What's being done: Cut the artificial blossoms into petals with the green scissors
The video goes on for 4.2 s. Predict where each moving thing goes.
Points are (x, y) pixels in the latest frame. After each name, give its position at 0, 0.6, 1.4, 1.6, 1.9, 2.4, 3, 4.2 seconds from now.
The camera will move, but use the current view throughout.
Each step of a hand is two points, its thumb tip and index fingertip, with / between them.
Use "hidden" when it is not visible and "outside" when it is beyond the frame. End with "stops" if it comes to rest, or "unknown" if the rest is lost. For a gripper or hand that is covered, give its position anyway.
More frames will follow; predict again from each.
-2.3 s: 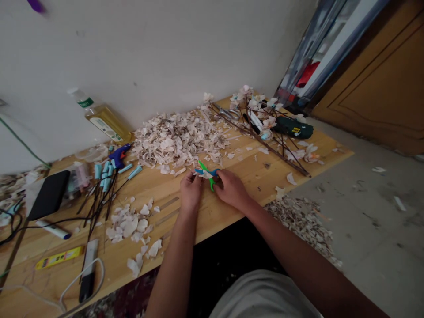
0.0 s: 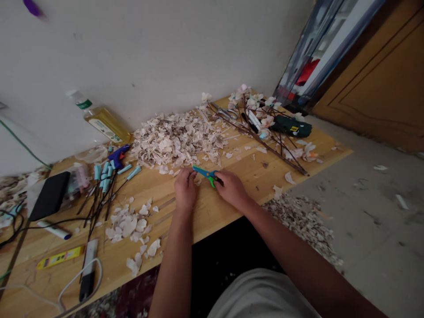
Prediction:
left hand: (195, 173)/(198, 175) (193, 170)/(190, 172) (193, 170)/(190, 171) (193, 171)/(191, 171) (190, 170)/(188, 171) (197, 171)/(197, 172) (197, 172)/(196, 172) (194, 171)/(196, 175)

